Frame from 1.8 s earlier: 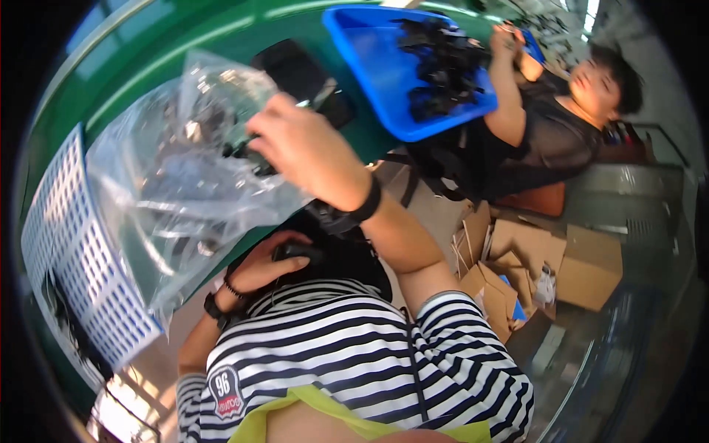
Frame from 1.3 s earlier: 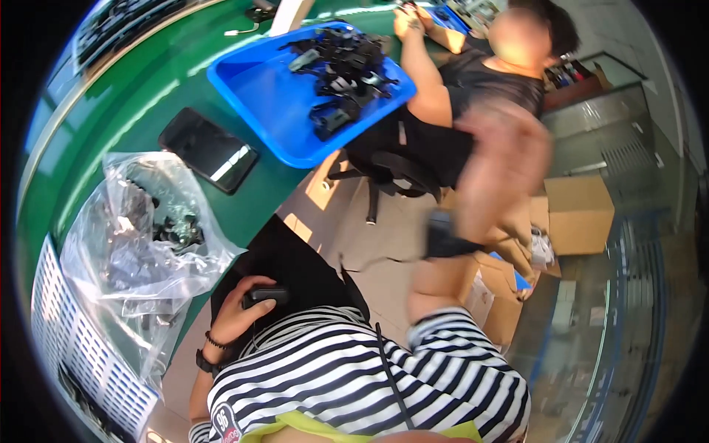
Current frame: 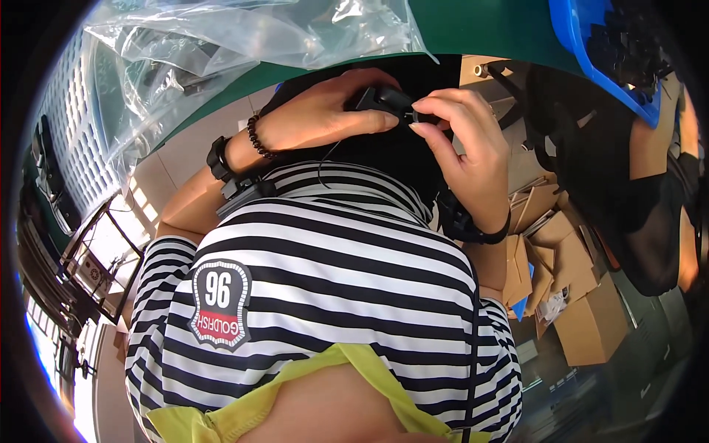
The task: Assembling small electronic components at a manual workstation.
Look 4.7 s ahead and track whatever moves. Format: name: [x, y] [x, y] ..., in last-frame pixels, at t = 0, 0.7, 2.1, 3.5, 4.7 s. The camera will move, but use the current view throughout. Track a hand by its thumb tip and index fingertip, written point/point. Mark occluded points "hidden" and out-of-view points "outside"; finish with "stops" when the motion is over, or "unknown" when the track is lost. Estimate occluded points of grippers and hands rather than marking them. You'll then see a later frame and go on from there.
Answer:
black plastic housing with white wire: [383, 102] [371, 117] [339, 111] stops
black thumb screw: [419, 117] [397, 127] [369, 125] [362, 133] hidden
left hand: [389, 123]/[393, 90] [375, 139]/[385, 109] [346, 122]/[348, 97] [347, 132]/[349, 105] [351, 128]/[351, 102]
right hand: [422, 123]/[424, 107] [390, 151]/[402, 135] [360, 131]/[378, 119] [356, 145]/[375, 132] [364, 141]/[375, 123]

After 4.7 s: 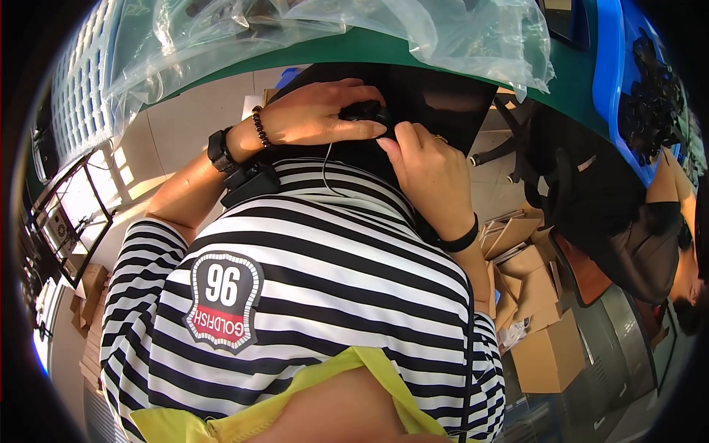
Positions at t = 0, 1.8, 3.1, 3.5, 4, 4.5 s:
black plastic housing with white wire: [367, 113] [350, 97] [351, 95] [353, 98] [354, 99] [358, 102]
left hand: [377, 133]/[377, 105] [359, 119]/[355, 78] [356, 116]/[355, 78] [359, 122]/[356, 80] stops
right hand: [384, 148]/[400, 133] [369, 104]/[372, 82] [367, 108]/[371, 85] [366, 110]/[371, 89] [368, 108]/[375, 87] [371, 114]/[377, 96]

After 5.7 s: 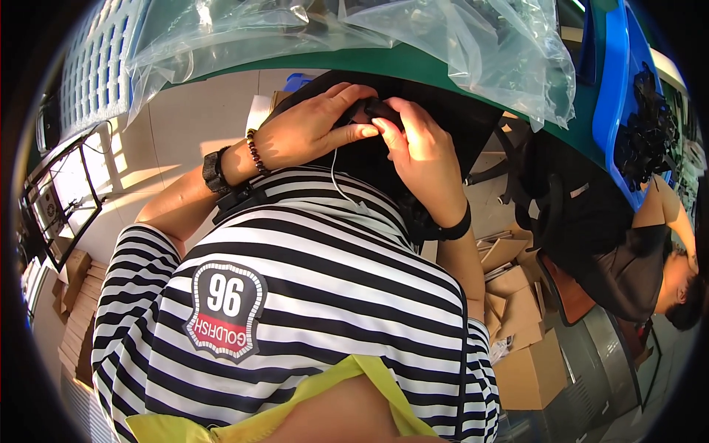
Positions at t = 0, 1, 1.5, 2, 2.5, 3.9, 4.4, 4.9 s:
right hand: [385, 122]/[390, 99] [389, 125]/[394, 98] [389, 127]/[392, 107] [388, 131]/[398, 116] [392, 130]/[395, 115] [385, 128]/[395, 115] [393, 130]/[402, 117] [390, 126]/[395, 102]

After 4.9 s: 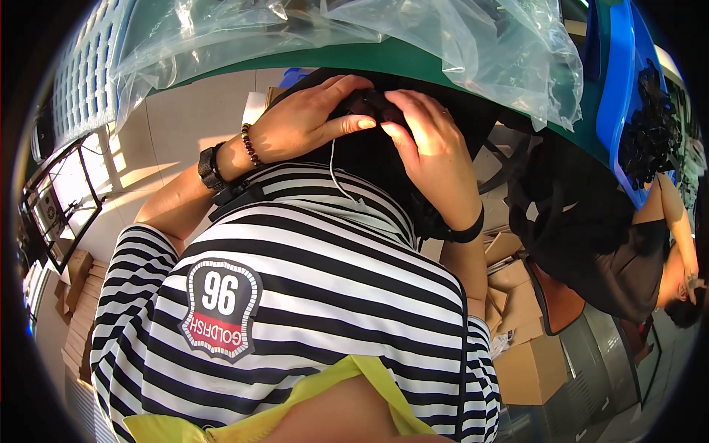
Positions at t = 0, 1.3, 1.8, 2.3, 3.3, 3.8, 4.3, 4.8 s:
black plastic housing with white wire: [368, 106] [368, 109] [369, 109] [368, 114] [371, 107] [384, 122] hidden hidden
left hand: [371, 127]/[368, 83] [367, 129]/[370, 87] [368, 133]/[372, 90] [367, 139]/[373, 94] [370, 131]/[373, 86] [375, 139]/[402, 98] [295, 206]/[368, 120] unknown
right hand: [389, 123]/[395, 99] [383, 124]/[390, 99] [383, 125]/[390, 99] [382, 130]/[390, 102] [381, 119]/[390, 99] [397, 149]/[418, 108] unknown

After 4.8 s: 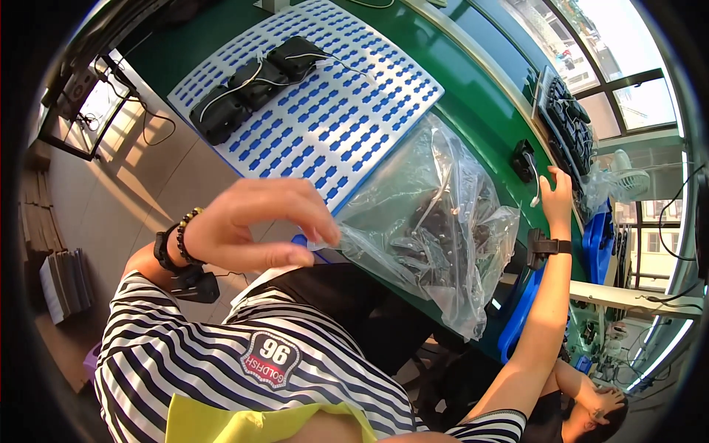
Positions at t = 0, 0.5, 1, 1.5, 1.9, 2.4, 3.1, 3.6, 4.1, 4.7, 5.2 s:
black plastic housing with white wire: [295, 56] [295, 56] [294, 47] [298, 39] [354, 24] [366, 331] [400, 315] [398, 321] [393, 320] [382, 317] [383, 318]
black mounting bracket: hidden hidden [551, 321] [549, 319] [549, 302] [567, 309] [426, 343] [416, 331] [405, 336] [396, 328] [399, 329]
left hand: [304, 256]/[331, 226] [282, 48]/[301, 24] [264, 38]/[298, 21] [273, 36]/[295, 18] [328, 22]/[332, 3] [340, 337]/[363, 313] [406, 308]/[407, 302] [399, 327]/[402, 309] [404, 329]/[403, 314] [387, 337]/[390, 321] [392, 338]/[393, 322]
right hand: [545, 179]/[552, 170] [556, 270]/[560, 254] [545, 343]/[547, 339] [549, 312]/[553, 312] [539, 298]/[545, 298] [570, 306]/[567, 304] [431, 355]/[422, 356] [415, 345]/[409, 340] [407, 348]/[401, 344] [482, 287]/[485, 276] [471, 290]/[478, 279]

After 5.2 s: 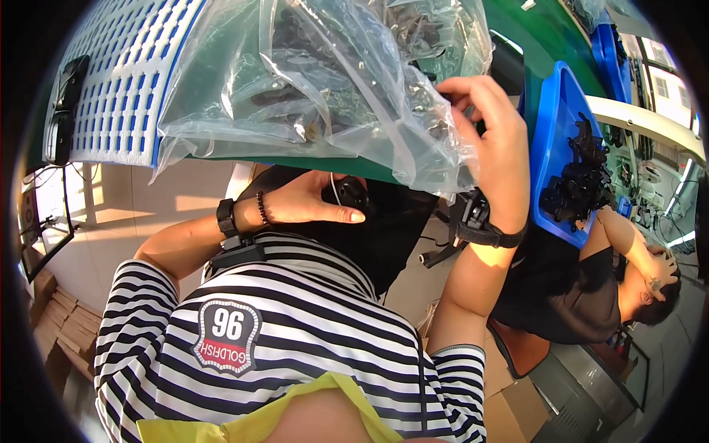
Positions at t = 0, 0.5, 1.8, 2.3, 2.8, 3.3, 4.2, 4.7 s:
black thumb screw: hidden [431, 246] [368, 209] [366, 210] [365, 208] [365, 205] [362, 213] hidden
left hand: [363, 219]/[363, 196] [363, 225]/[367, 194] [351, 230]/[359, 195] [349, 232]/[360, 195] [354, 235]/[362, 198] [353, 225]/[356, 190] stops
right hand: [445, 113]/[447, 92] [431, 256]/[427, 237] [352, 212]/[366, 204] [344, 212]/[372, 208] [359, 196]/[376, 208] [359, 203]/[368, 197] [357, 215]/[370, 211] [356, 206]/[368, 204]

